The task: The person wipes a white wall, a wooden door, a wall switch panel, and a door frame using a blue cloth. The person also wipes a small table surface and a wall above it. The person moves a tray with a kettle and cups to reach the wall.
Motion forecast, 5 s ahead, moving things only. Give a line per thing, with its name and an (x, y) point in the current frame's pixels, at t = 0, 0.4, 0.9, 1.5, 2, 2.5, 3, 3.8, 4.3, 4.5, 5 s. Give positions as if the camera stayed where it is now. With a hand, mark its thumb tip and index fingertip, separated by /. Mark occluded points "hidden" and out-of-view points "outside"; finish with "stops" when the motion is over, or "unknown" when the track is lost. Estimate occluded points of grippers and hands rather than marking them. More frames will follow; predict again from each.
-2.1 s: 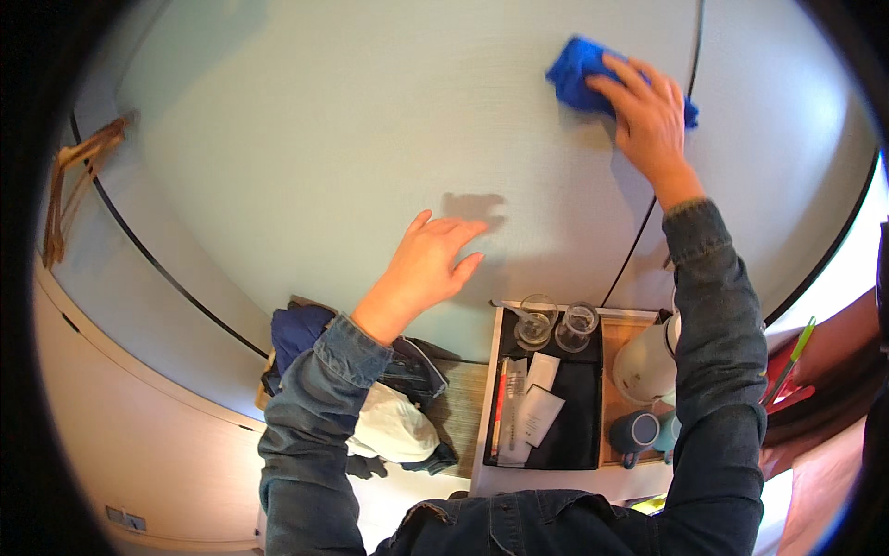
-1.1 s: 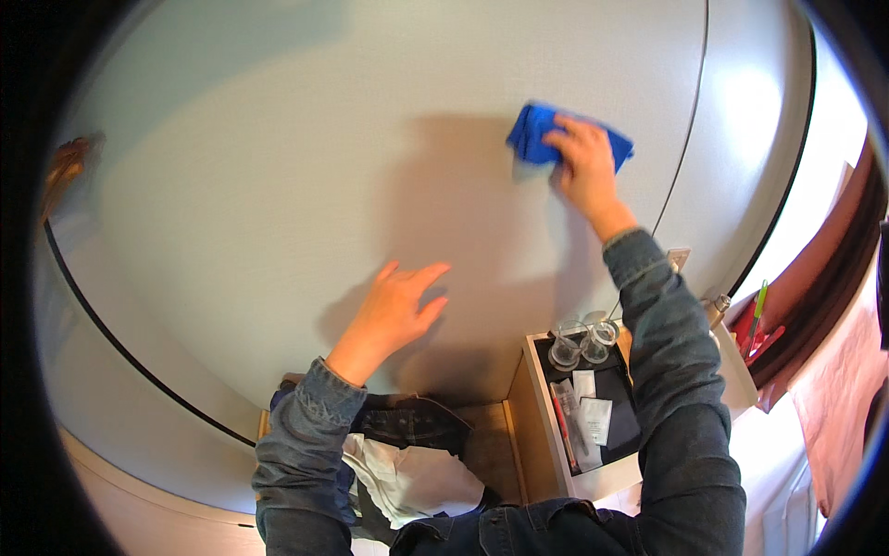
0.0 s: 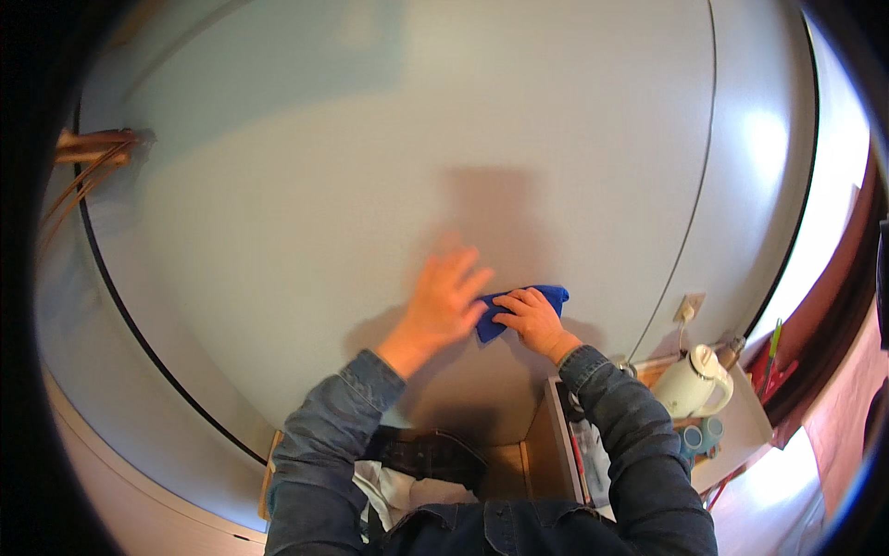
blue cloth: (518, 307) (482, 179) (470, 298) (440, 300) (396, 164) (404, 332) (343, 188) (255, 206) (314, 268) (368, 208) (246, 275)
left hand: (472, 301)/(483, 264) (472, 248)/(478, 206) (460, 341)/(463, 312) (443, 335)/(448, 309) (393, 208)/(399, 179) (407, 355)/(406, 335) (356, 237)/(346, 211) (280, 232)/(261, 216) (346, 272)/(319, 266) (405, 234)/(376, 210) (262, 268)/(242, 269)
right hand: (513, 318)/(496, 313) (496, 207)/(484, 185) (487, 307)/(467, 293) (460, 308)/(444, 296) (484, 171)/(479, 142) (519, 152)/(510, 126) (522, 151)/(511, 125) (525, 150)/(511, 124) stops

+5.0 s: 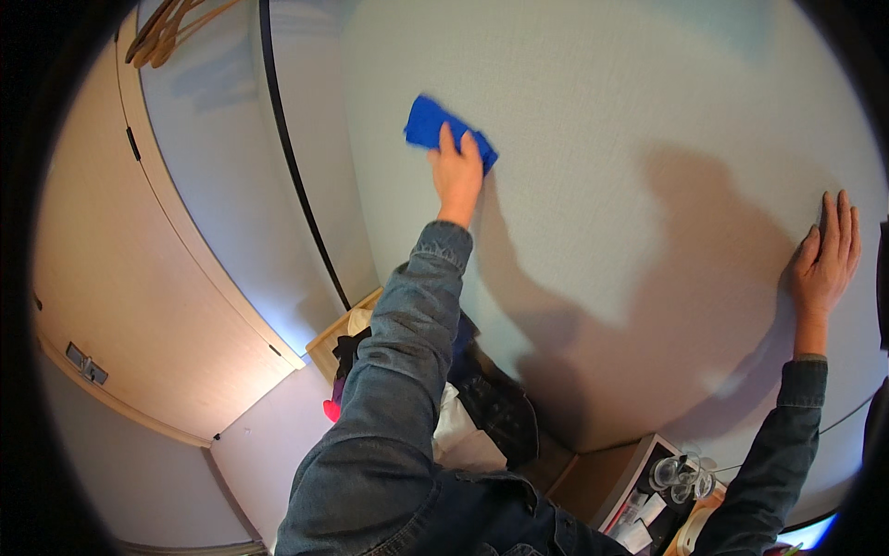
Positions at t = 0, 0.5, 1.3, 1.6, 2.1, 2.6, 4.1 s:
blue cloth: (447, 135) (485, 234) (680, 106) (497, 94) (773, 194) (841, 333) (790, 444)
left hand: (471, 138)/(444, 127) (508, 241)/(483, 231) (658, 167)/(673, 129) (523, 125)/(503, 93) (740, 259)/(744, 228) (626, 174)/(633, 134) (613, 162)/(610, 117)
right hand: (823, 225)/(828, 190) (823, 225)/(827, 190) (817, 227)/(824, 192) (808, 228)/(818, 193) (726, 226)/(746, 187) (826, 334)/(844, 312) (787, 439)/(808, 434)

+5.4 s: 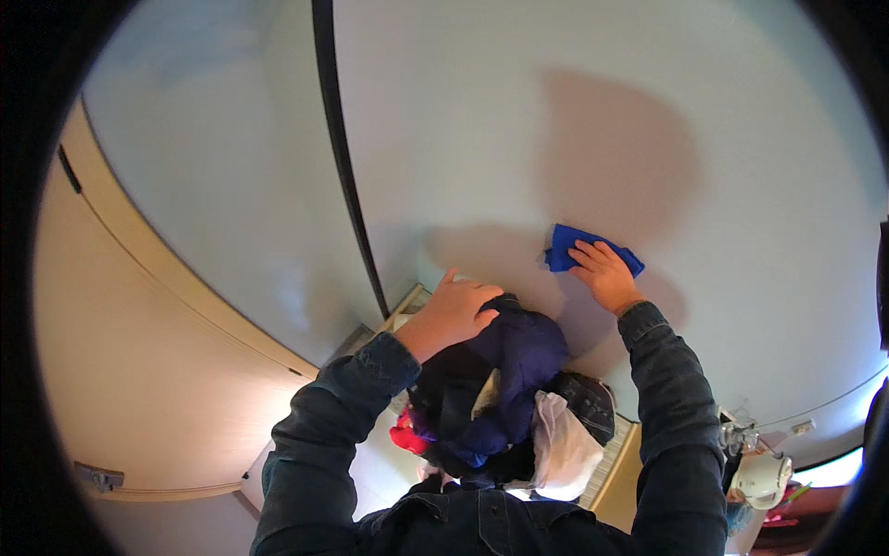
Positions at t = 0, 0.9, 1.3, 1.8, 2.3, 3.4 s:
blue cloth: (589, 252) (523, 217) (520, 41) (456, 160) (401, 22) (396, 40)
left hand: (493, 312)/(500, 290) (370, 49)/(339, 13) (373, 60)/(355, 25) (365, 62)/(350, 31) (338, 64)/(324, 33) (328, 65)/(315, 31)
right hand: (586, 272)/(575, 262) (523, 235)/(511, 223) (533, 72)/(505, 53) (445, 174)/(447, 171) (404, 28)/(416, 6) (390, 63)/(403, 37)

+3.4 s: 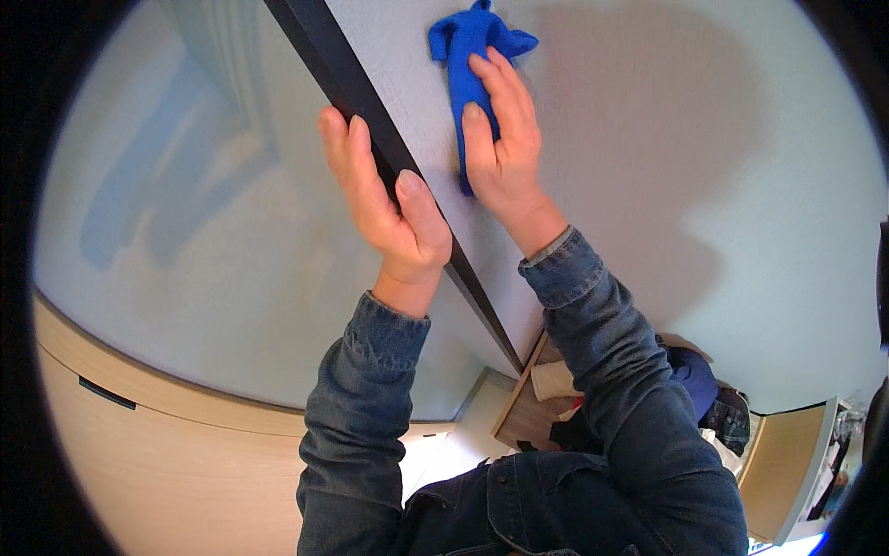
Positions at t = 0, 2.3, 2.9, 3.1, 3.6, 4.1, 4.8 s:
blue cloth: (476, 83) (476, 271) outside (410, 214) (326, 109) (438, 267) (233, 138)
left hand: (403, 171)/(349, 116) (274, 391)/(240, 376) (297, 386)/(272, 359) (332, 373)/(314, 342) (323, 378)/(310, 347) (318, 384)/(307, 356) (231, 415)/(202, 404)
right hand: (480, 121)/(484, 76) (489, 281)/(465, 279) (374, 18)/(341, 17) (412, 245)/(397, 228) (356, 138)/(317, 133) (436, 287)/(433, 276) (240, 154)/(219, 127)

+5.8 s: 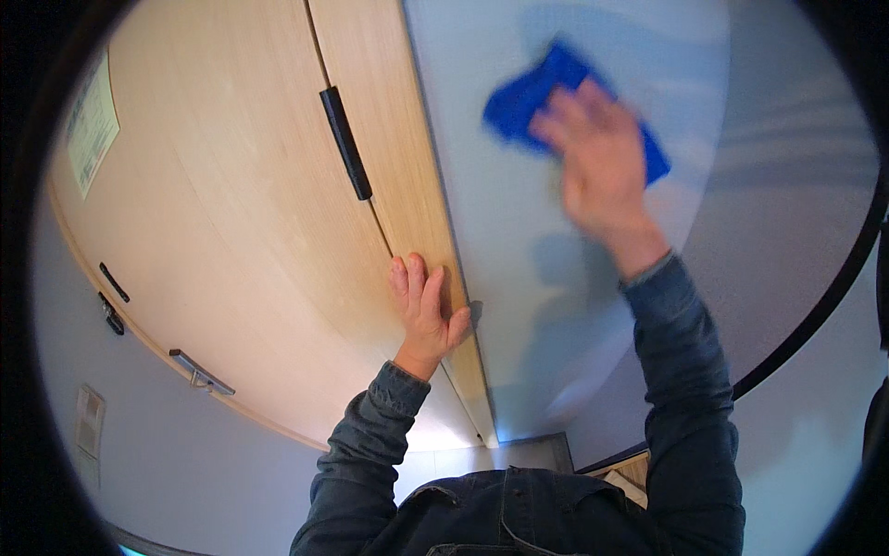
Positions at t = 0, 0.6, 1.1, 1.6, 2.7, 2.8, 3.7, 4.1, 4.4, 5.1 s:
blue cloth: (569, 114) (546, 249) (422, 283) (307, 183) (377, 323) (380, 324) (159, 288) (150, 322) (156, 315) (304, 269)
left hand: (466, 306)/(438, 264) (482, 314)/(449, 260) (420, 353)/(408, 323) (331, 323)/(312, 295) (413, 350)/(394, 315) (425, 356)/(411, 324) (167, 272)/(148, 266) (145, 315)/(135, 314) (152, 303)/(141, 307) (333, 260)/(298, 236)
right hand: (571, 150)/(536, 127) (555, 269)/(539, 267) (430, 312)/(412, 300) (339, 214)/(306, 209) (396, 305)/(372, 304) (401, 305)/(377, 306) (396, 277)/(385, 271) (370, 284)/(367, 271) (369, 284)/(366, 279) (373, 300)/(376, 296)

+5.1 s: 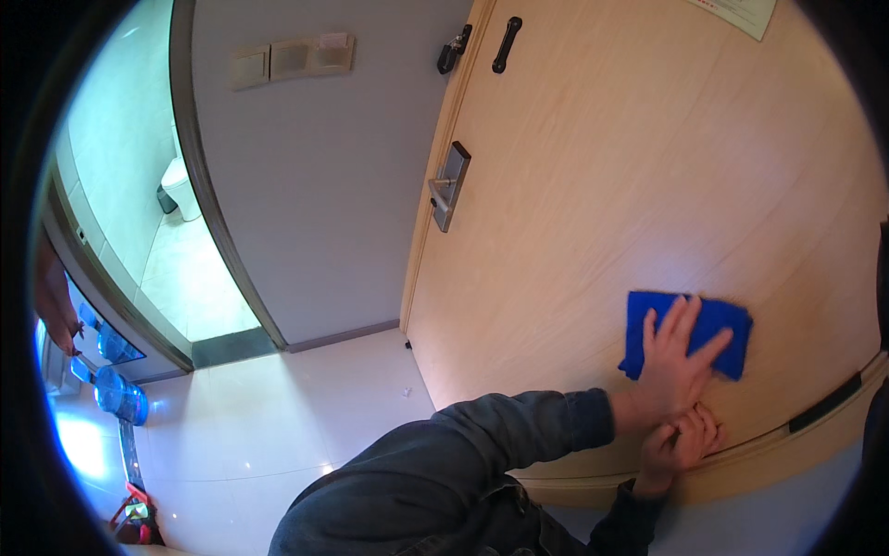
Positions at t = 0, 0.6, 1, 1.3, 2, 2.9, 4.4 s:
blue cloth: (685, 335) (644, 166) (529, 62) (526, 58) (782, 251) (574, 212) (629, 396)
left hand: (701, 363)/(722, 326) (670, 186)/(661, 144) (545, 52)/(526, 41) (547, 51)/(527, 40) (794, 288)/(800, 229) (577, 216)/(562, 187) (618, 418)/(628, 393)

